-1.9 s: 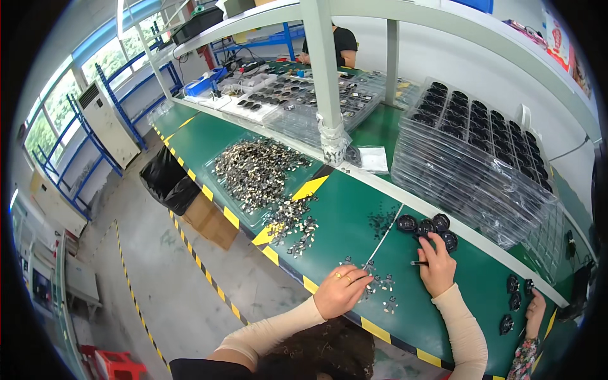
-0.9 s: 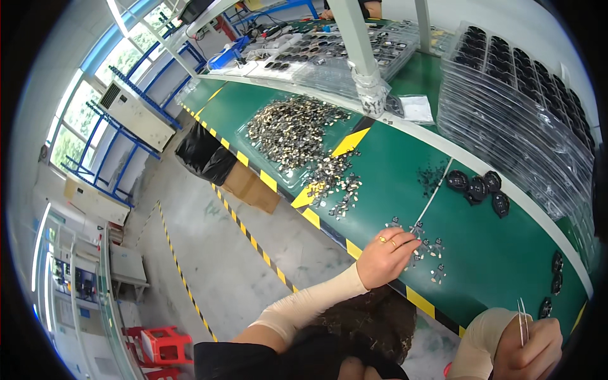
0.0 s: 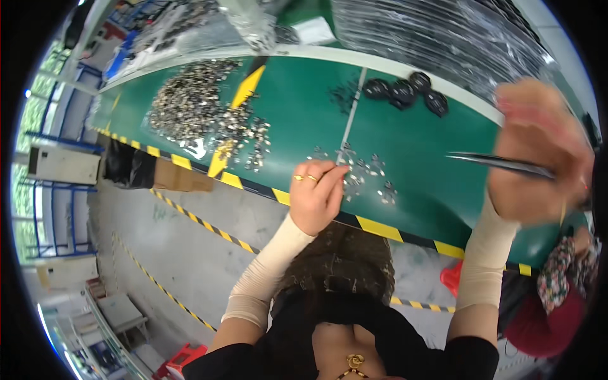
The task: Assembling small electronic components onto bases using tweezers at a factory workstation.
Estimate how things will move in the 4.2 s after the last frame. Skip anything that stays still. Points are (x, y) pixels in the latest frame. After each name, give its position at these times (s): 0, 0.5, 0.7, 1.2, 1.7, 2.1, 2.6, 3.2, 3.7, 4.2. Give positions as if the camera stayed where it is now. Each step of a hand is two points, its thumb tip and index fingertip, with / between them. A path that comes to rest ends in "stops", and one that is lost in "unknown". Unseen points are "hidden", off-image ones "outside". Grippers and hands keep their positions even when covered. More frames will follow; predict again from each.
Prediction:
black metal tweezers: (503, 164) (407, 211) (403, 209) (461, 179) (472, 175) (456, 217) (447, 238) (450, 225) stops
round black plastic base: (402, 92) (402, 92) (402, 92) (418, 139) (429, 189) (410, 217) (412, 210) (415, 204) (415, 204) hidden
small flex circuit with gold contacts: (388, 193) (389, 195) (386, 190) (437, 146) (451, 140) (427, 184) (411, 209) (413, 202) stops
left hand: (337, 183)/(346, 172) (375, 210)/(385, 200) (375, 209)/(385, 198) (397, 106)/(404, 94) (405, 204)/(421, 190) (406, 240)/(419, 219) (396, 228)/(407, 221) (406, 224)/(410, 215) (406, 226)/(410, 215) unknown
right hand: (584, 172)/(552, 136) (416, 233)/(410, 220) (415, 229)/(403, 218) (454, 177)/(453, 168) (469, 172)/(467, 161) (456, 212)/(456, 203) (446, 233)/(448, 228) (449, 223)/(447, 213) stops

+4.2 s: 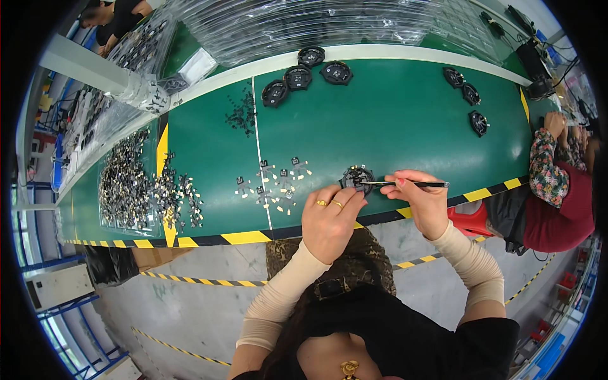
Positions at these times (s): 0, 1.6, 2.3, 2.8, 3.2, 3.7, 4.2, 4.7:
black metal tweezers: (405, 183) hidden (360, 104) (337, 135) (320, 83) (382, 93) (340, 175) (345, 172)
round black plastic base: hidden (449, 83) (497, 103) stops
round black plastic base: (275, 93) (275, 93) (275, 93) (311, 117) (316, 117) (354, 140) stops
round black plastic base: (297, 78) (297, 78) (297, 78) (328, 94) (331, 104) stops
round black plastic base: (311, 56) (311, 56) (311, 56) (311, 56) (310, 58) (318, 69) stops
round black plastic base: (336, 73) (336, 73) (336, 73) (336, 73) (340, 76) (344, 80) stops
right hand: (401, 180)/(395, 171) (455, 89)/(458, 79) (377, 94)/(357, 81) (346, 118)/(313, 111) (333, 79)/(314, 65) (358, 82)/(345, 80) (347, 183)/(334, 178) (342, 177)/(329, 172)

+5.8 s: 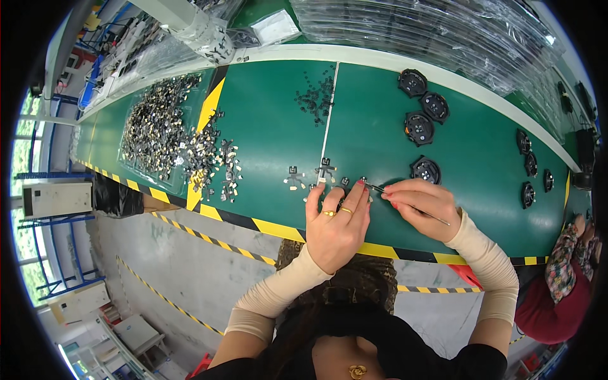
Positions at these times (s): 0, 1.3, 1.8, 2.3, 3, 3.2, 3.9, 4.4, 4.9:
black metal tweezers: (407, 202) (466, 185) (455, 210) (453, 211) (446, 210) (445, 209) (446, 208) (405, 215) (555, 156)
round black plastic base: (425, 171) (428, 182) (396, 215) (398, 219) (397, 223) (397, 223) (398, 223) (403, 223) (548, 164)
small flex circuit with gold contacts: (366, 185) (438, 158) (423, 192) (416, 206) (401, 220) (401, 220) (401, 219) hidden hidden
left hand: (362, 207)/(364, 192) (406, 213)/(424, 190) (397, 240)/(410, 223) (378, 240)/(393, 226) (371, 238)/(391, 229) (371, 237)/(391, 230) (374, 243)/(392, 231) stops
right hand: (398, 204)/(392, 197) (465, 181)/(461, 169) (454, 205)/(449, 193) (451, 208)/(455, 203) (439, 207)/(449, 205) (438, 207)/(449, 204) (438, 206)/(443, 200) (404, 222)/(405, 203) (547, 157)/(553, 156)

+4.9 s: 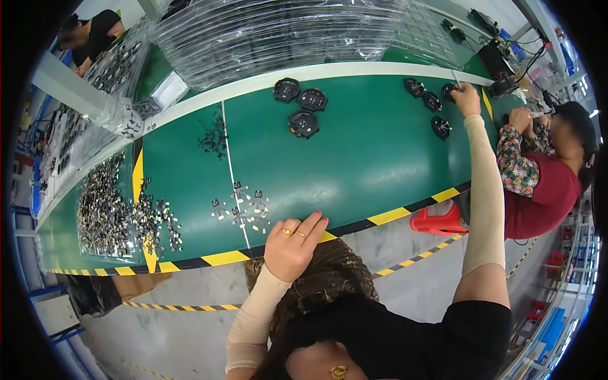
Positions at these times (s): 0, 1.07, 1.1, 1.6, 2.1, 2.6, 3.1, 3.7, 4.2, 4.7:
black metal tweezers: (458, 83) hidden hidden (292, 207) (356, 147) (362, 174) (357, 177) hidden hidden (373, 131)
round black plastic base: (303, 123) (303, 123) (303, 123) (303, 123) (311, 158) (317, 203) (316, 205) (315, 204) (317, 206) (363, 138)
round black plastic base: (286, 89) (288, 132) stops
small flex circuit with gold contacts: (259, 199) (259, 199) (259, 199) (258, 198) (312, 133) (322, 173) (318, 199) (316, 200) (315, 201) hidden
left hand: (310, 236)/(320, 219) (307, 233)/(317, 217) (302, 232)/(312, 217) (263, 220)/(264, 212) (306, 193)/(314, 164) (308, 231)/(319, 214) (303, 231)/(315, 216) (303, 233)/(315, 216) (310, 231)/(318, 217) (309, 236)/(318, 219)
right hand: (450, 87)/(456, 83) (303, 138)/(300, 129) (304, 146)/(302, 138) (309, 216)/(290, 213) (350, 150)/(340, 144) (361, 172)/(356, 166) (352, 177)/(361, 169) unknown

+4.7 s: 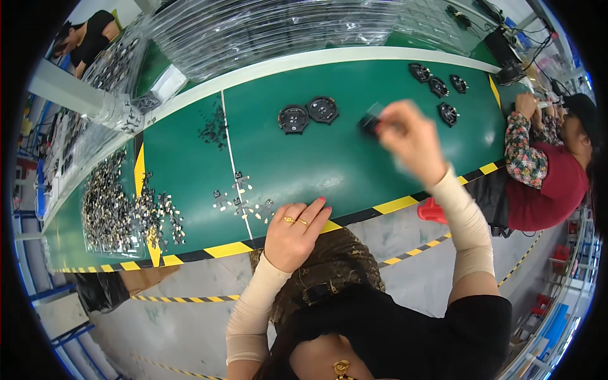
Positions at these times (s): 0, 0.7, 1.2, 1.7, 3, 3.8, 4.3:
black metal tweezers: (382, 118) (345, 142) (315, 164) (321, 215) (357, 165) (349, 167) hidden
round black plastic base: (371, 124) (470, 111) stops
round black plastic base: (293, 119) (293, 119) (293, 119) (293, 119) (308, 195) stops
round black plastic base: (322, 110) (322, 110) (306, 146) (315, 143) stops
small flex circuit with gold contacts: (263, 208) (263, 208) (263, 208) (272, 205) (311, 182) (307, 193) (305, 193)
left hand: (316, 226)/(325, 207) (313, 224)/(324, 207) (323, 229)/(331, 212) (285, 221)/(279, 207) (305, 222)/(311, 206) (297, 225)/(308, 210) (307, 221)/(311, 209)
right hand: (387, 129)/(390, 115) (437, 96)/(436, 86) (324, 149)/(303, 137) (327, 225)/(313, 219) (349, 165)/(351, 160) (340, 171)/(346, 164) (339, 173)/(326, 160)

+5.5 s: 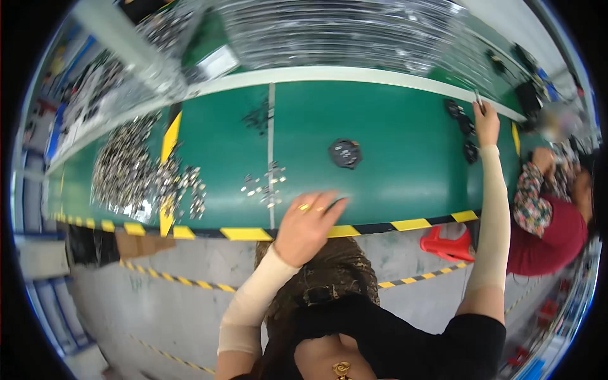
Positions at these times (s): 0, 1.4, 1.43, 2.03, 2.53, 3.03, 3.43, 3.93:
black metal tweezers: (480, 103) (391, 162) (390, 166) (381, 182) (378, 180) (387, 177) (336, 197) (495, 99)
round black plastic base: (346, 153) (344, 182) (343, 185) (337, 197) (336, 196) (335, 198) (329, 195) (484, 105)
small flex circuit with gold contacts: (275, 171) (355, 150) (354, 156) (340, 193) (339, 192) (338, 193) hidden hidden
left hand: (326, 219)/(341, 200) (337, 207)/(348, 188) (336, 212)/(347, 193) (334, 219)/(340, 208) (332, 217)/(338, 207) (330, 219)/(337, 208) (329, 216)/(337, 206) (324, 220)/(339, 211)
right hand: (474, 102)/(478, 103) (390, 159)/(385, 152) (389, 163)/(384, 156) (375, 181)/(382, 177) (373, 179)/(378, 177) (376, 177)/(378, 170) (343, 200)/(340, 182) (488, 107)/(493, 103)

